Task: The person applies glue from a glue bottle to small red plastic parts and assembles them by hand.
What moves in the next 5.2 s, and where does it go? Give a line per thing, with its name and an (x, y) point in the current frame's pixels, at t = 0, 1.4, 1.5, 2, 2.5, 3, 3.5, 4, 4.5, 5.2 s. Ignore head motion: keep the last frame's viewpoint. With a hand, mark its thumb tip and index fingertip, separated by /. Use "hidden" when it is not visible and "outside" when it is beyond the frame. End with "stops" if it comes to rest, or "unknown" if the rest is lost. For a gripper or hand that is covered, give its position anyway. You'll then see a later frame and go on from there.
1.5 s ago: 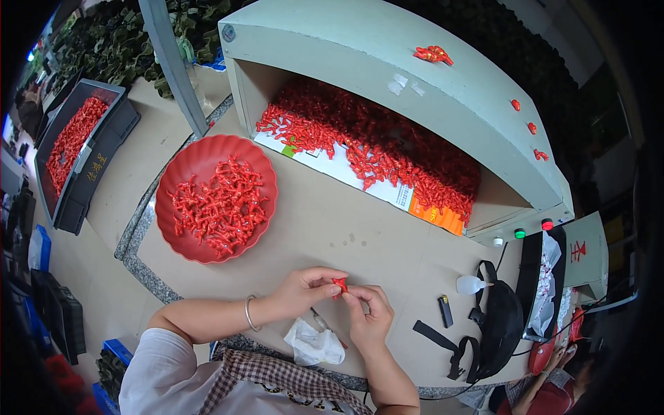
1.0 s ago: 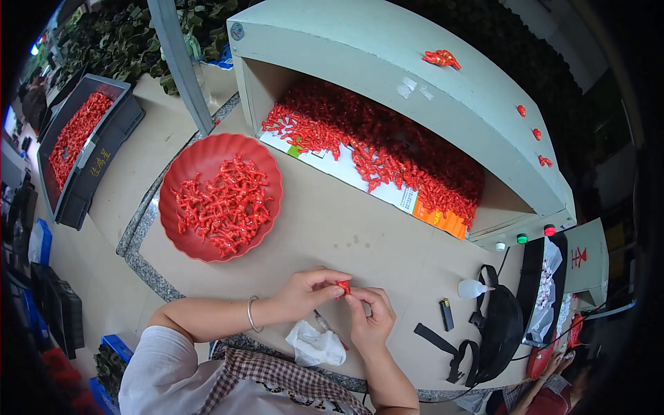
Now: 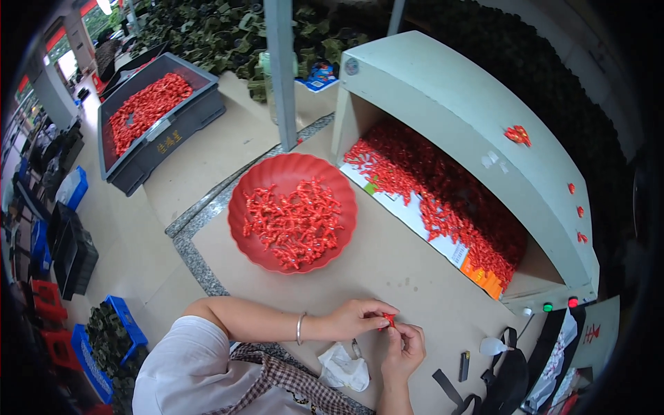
translucent glue bottle: (492, 347) (489, 344) (490, 346) (493, 351) (464, 340) (430, 334) (426, 345) (415, 348) stops
red plastic figure body: hidden hidden hidden (397, 308) (377, 318) (387, 321) (379, 314) stops
left hand: (385, 323)/(397, 312) (431, 235)/(428, 224) (432, 237)/(430, 228) (396, 311)/(404, 304) (380, 325)/(391, 315) (382, 326)/(396, 319) (371, 309)/(387, 301) stops
right hand: (392, 328)/(396, 328) (483, 348)/(501, 349) (484, 349)/(499, 350) (487, 350)/(495, 348) (464, 350)/(469, 331) (440, 340)/(437, 326) (423, 353)/(433, 341) (406, 354)/(423, 344) stops

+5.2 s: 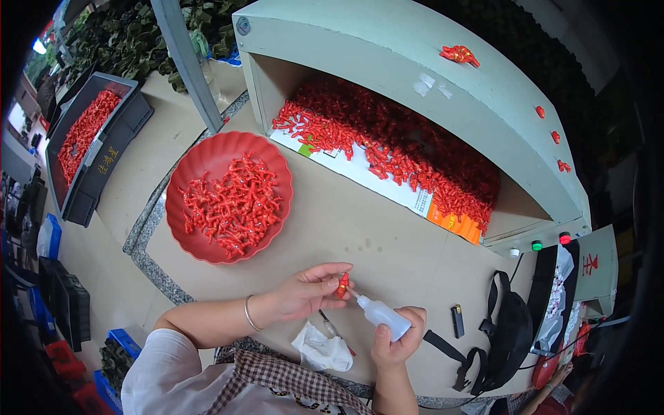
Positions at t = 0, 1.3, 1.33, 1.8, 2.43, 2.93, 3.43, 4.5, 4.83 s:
translucent glue bottle: (385, 317) (398, 314) (402, 313) (484, 295) (489, 302) stops
left hand: (331, 281)/(350, 267) (333, 283)/(350, 267) (334, 283)/(351, 268) (330, 286)/(346, 270) (334, 285)/(351, 269) (333, 284)/(351, 269) (335, 283)/(354, 271) (339, 298)/(354, 286) (339, 298)/(352, 287)
right hand: (379, 324)/(398, 313) (392, 321)/(412, 306) (399, 320)/(417, 304) (471, 294)/(482, 289) (474, 295)/(482, 289) (330, 166)/(332, 156) (324, 165)/(322, 159) (359, 311)/(361, 306) (358, 311)/(360, 306)

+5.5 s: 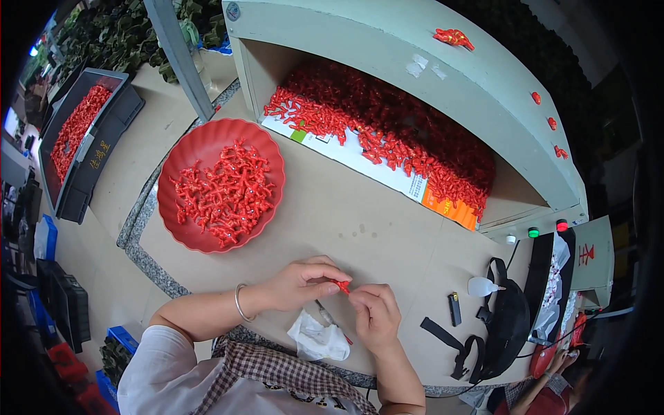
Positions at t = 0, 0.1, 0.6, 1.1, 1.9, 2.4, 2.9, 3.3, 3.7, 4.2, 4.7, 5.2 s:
right hand: (354, 300)/(354, 295) (355, 299)/(355, 296) (350, 303)/(348, 297) (349, 303)/(348, 301) (353, 290)/(355, 290) (351, 291)/(358, 281) (350, 290)/(357, 280) (350, 295)/(357, 288) (348, 296)/(354, 289) (349, 291)/(357, 281) (348, 291)/(357, 275) (348, 292)/(355, 283)

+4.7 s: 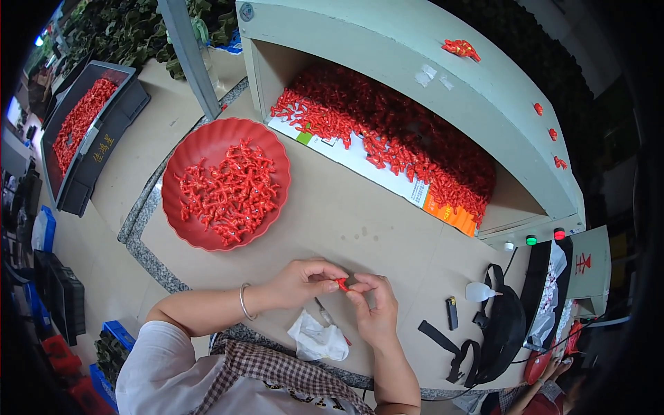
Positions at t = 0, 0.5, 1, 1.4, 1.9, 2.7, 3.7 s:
right hand: (349, 292)/(358, 277) (349, 293)/(357, 284) (349, 292)/(356, 283) (349, 291)/(357, 282) (352, 290)/(358, 280) (358, 288)/(368, 268) (470, 294)/(487, 290)

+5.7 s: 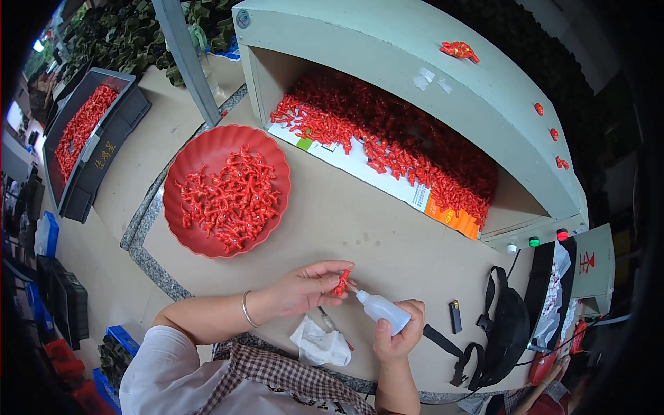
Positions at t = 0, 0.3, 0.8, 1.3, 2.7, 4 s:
translucent glue bottle: (385, 312) (384, 313) (387, 313) (383, 313) (482, 296) (482, 296)
left hand: (332, 278)/(350, 265) (332, 278)/(350, 265) (332, 278)/(349, 265) (332, 279)/(348, 265) (329, 282)/(345, 266) (339, 297)/(354, 280)
right hand: (376, 317)/(396, 306) (376, 316)/(395, 306) (380, 318)/(398, 307) (374, 317)/(394, 307) (470, 258)/(475, 253) (357, 311)/(364, 308)

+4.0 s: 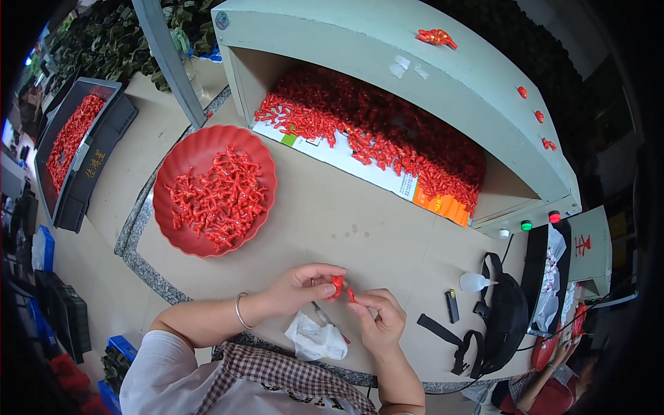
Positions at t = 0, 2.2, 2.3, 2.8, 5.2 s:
small red plastic limb: (352, 296) (338, 295) (338, 293) stops
left hand: (331, 290)/(344, 272) (328, 294)/(339, 285) (329, 292)/(339, 283) (329, 287)/(339, 276) (328, 287)/(339, 276)
right hand: (350, 303)/(357, 299) (339, 301)/(344, 302) (339, 299)/(343, 301) (339, 295)/(343, 293) (338, 293)/(343, 292)

